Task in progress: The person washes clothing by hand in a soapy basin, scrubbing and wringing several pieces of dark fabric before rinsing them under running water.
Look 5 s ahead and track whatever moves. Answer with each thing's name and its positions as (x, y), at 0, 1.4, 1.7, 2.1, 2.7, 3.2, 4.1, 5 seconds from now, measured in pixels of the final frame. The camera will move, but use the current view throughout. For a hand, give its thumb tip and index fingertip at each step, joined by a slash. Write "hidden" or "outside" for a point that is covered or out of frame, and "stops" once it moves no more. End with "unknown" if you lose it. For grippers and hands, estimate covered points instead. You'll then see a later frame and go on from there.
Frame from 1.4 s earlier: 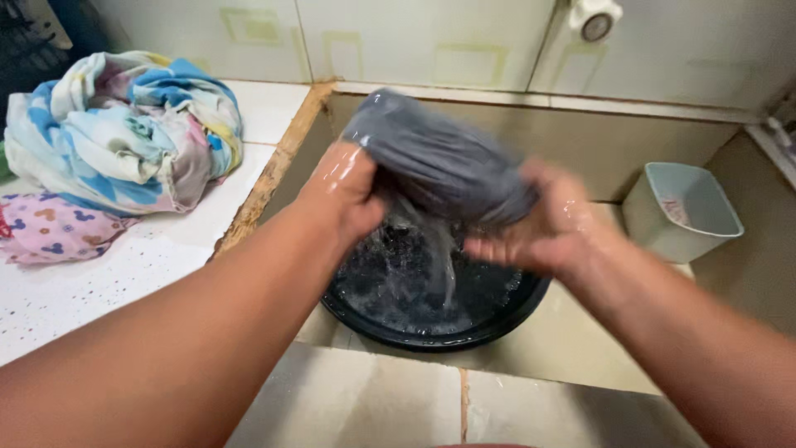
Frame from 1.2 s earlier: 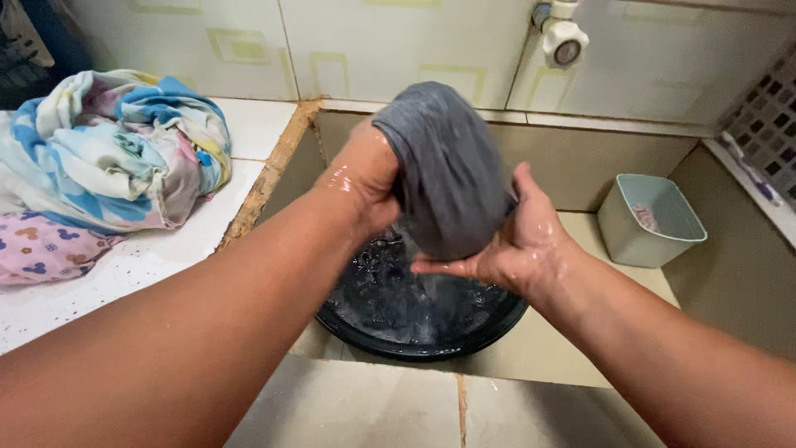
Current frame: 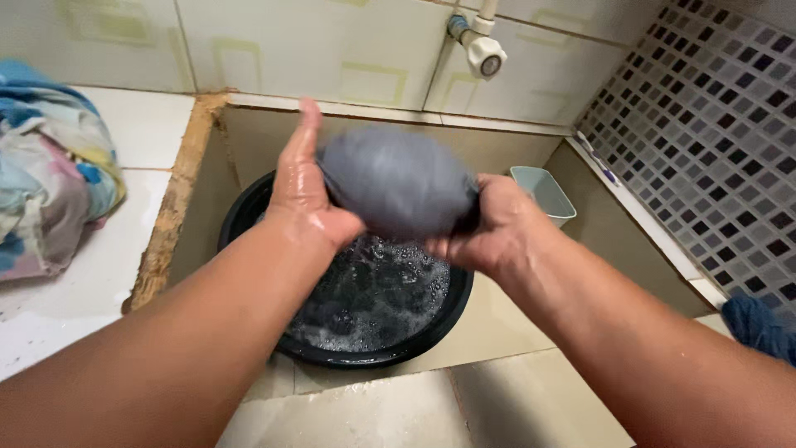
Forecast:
gray garment: (398, 182) (311, 274) (397, 240) (395, 218) (413, 208) (312, 228) (384, 262) (557, 302)
left hand: (313, 105)/(381, 134) (437, 201)/(422, 211) (437, 234)/(417, 244) (361, 171)/(391, 191) (356, 134)/(379, 163) (436, 164)/(418, 184) (442, 250)/(414, 257) (467, 207)/(473, 253)
right hand: (461, 177)/(423, 173) (316, 274)/(324, 256) (318, 316)/(315, 301) (420, 166)/(397, 171) (451, 114)/(417, 149) (310, 244)/(320, 214) (305, 333)/(299, 316) (595, 257)/(574, 258)

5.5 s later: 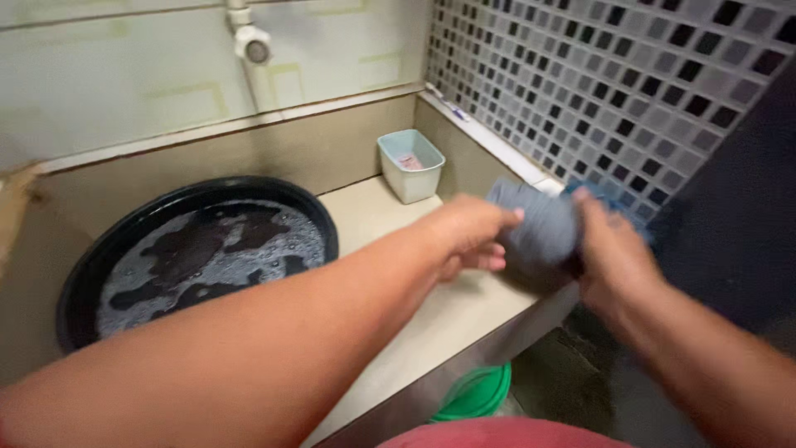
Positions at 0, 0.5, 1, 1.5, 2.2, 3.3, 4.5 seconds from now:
gray garment: (537, 230) (569, 246) hidden hidden hidden hidden hidden
dark maroon garment: (199, 246) (199, 246) (199, 246) (222, 243) (198, 258) (238, 249) (242, 256)
left hand: (519, 217)/(509, 226) (439, 240)/(444, 240) (266, 270)/(267, 270) (227, 308)/(219, 282) (141, 216)/(167, 220) (238, 272)/(212, 263) (189, 220)/(216, 222)
right hand: (581, 199)/(572, 212) (446, 204)/(454, 176) (249, 256)/(251, 234) (284, 290)/(262, 258) (189, 211)/(178, 234) (268, 282)/(264, 231) (210, 209)/(236, 206)

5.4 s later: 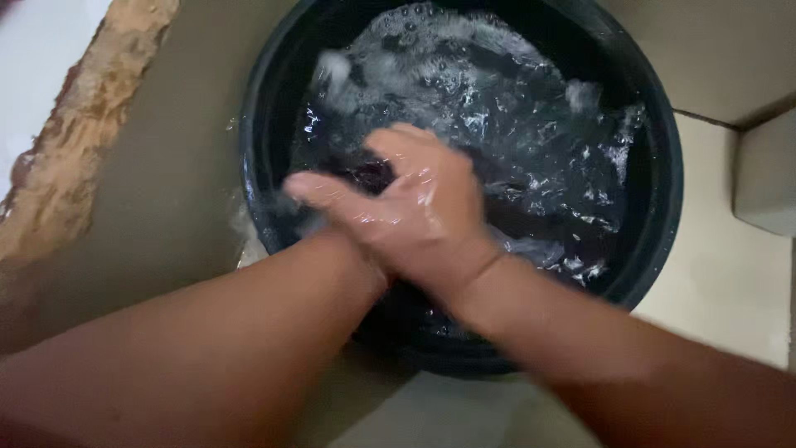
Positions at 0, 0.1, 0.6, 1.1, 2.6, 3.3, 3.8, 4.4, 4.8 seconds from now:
dark maroon garment: (371, 177) (434, 239) (444, 186) (441, 192) (421, 245) (428, 157) (443, 207) (435, 199) (467, 158)
left hand: (426, 125)/(453, 123) (418, 128)/(446, 132) (404, 113)/(398, 113) (383, 87)/(429, 115) (419, 125)/(445, 160) (375, 68)/(341, 98) (410, 129)/(453, 148) (425, 130)/(452, 157) (486, 190)/(481, 206)
right hand: (333, 169)/(383, 157) (389, 147)/(416, 153) (470, 160)/(483, 128) (455, 134)/(460, 123) (412, 158)/(422, 164) (495, 124)/(556, 82) (468, 150)/(481, 146) (415, 115)/(435, 139) (532, 115)/(546, 115)

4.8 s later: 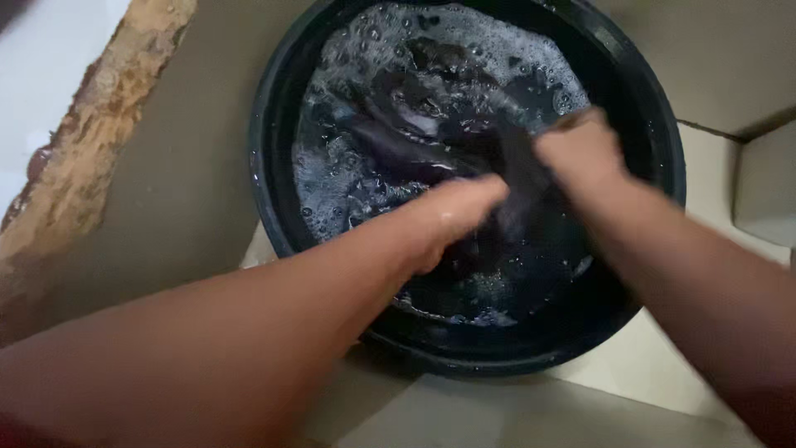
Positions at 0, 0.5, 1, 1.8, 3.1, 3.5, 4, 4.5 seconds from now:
dark maroon garment: (479, 162) (429, 241) (530, 214) (432, 149) (456, 198) (416, 163) (476, 252) (477, 167)
left hand: (499, 195)/(491, 211) (470, 173)/(467, 157) (493, 132)/(480, 138) (453, 125)/(479, 135) (394, 76)/(414, 100) (449, 115)/(473, 134) (481, 136)/(502, 155) (419, 103)/(389, 144)
right hand: (547, 121)/(560, 121) (463, 227)/(467, 201) (547, 131)/(536, 127) (437, 150)/(450, 144) (515, 164)/(556, 144) (391, 162)/(435, 163) (477, 145)/(489, 164) (528, 139)/(566, 160)

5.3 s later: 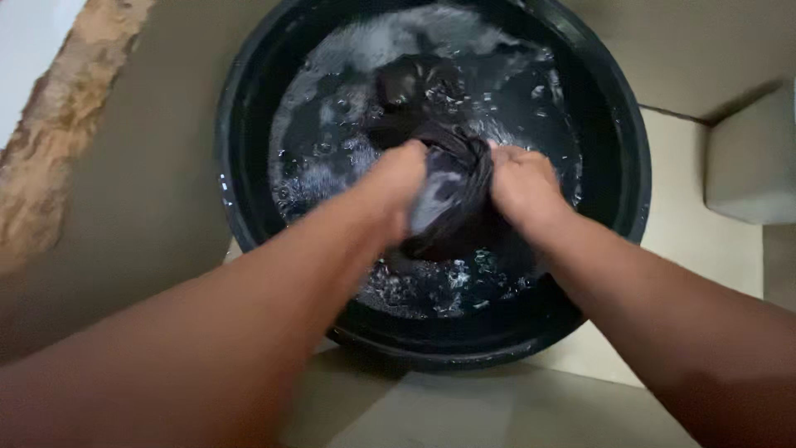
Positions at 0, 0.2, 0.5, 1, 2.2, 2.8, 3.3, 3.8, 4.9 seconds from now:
dark maroon garment: (448, 187) (453, 181) (437, 208) (396, 172) (412, 211) (475, 158) (439, 149) (439, 149) (393, 249)
left hand: (427, 151)/(446, 165) (396, 141)/(368, 127) (420, 191)/(409, 162) (385, 91)/(428, 106) (415, 144)/(456, 171) (357, 92)/(394, 136) (211, 1)/(380, 37) (160, 121)/(186, 150) (352, 188)/(405, 228)
right hand: (497, 141)/(496, 153) (542, 167)/(553, 162) (436, 160)/(486, 121) (359, 132)/(383, 109) (403, 149)/(406, 162) (543, 122)/(589, 103) (386, 186)/(387, 184) (393, 216)/(394, 213) (376, 227)/(373, 239)

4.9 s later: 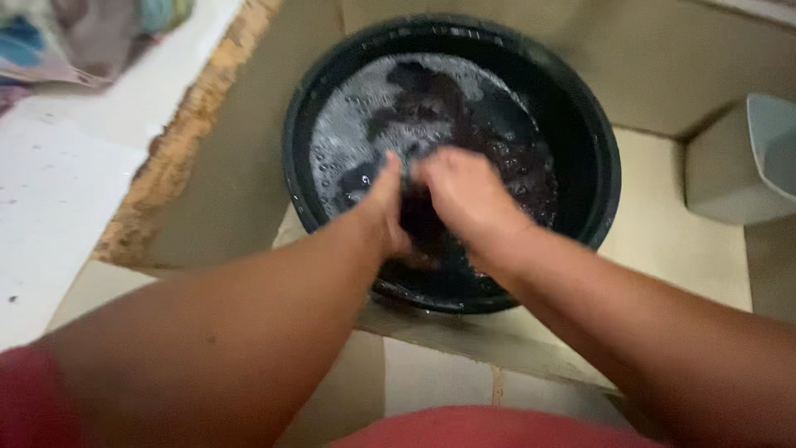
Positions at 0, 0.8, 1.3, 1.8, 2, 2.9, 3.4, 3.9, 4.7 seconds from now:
dark maroon garment: (429, 205) (462, 226) (461, 194) (447, 180) (436, 183) (466, 175) (420, 218) (438, 162) (428, 138)
left hand: (399, 162)/(438, 202) (444, 164)/(470, 178) (450, 214)/(431, 211) (421, 71)/(434, 82) (373, 93)/(390, 110) (396, 83)/(433, 121) (414, 201)/(402, 166) (406, 86)/(400, 105) (332, 49)/(318, 68)
right hand: (418, 179)/(415, 191) (445, 169)/(456, 174) (491, 211)/(454, 153) (462, 163)/(453, 166) (420, 149)/(420, 139) (487, 87)/(517, 99) (435, 178)/(443, 143) (465, 112)/(470, 145) (517, 83)/(523, 120)

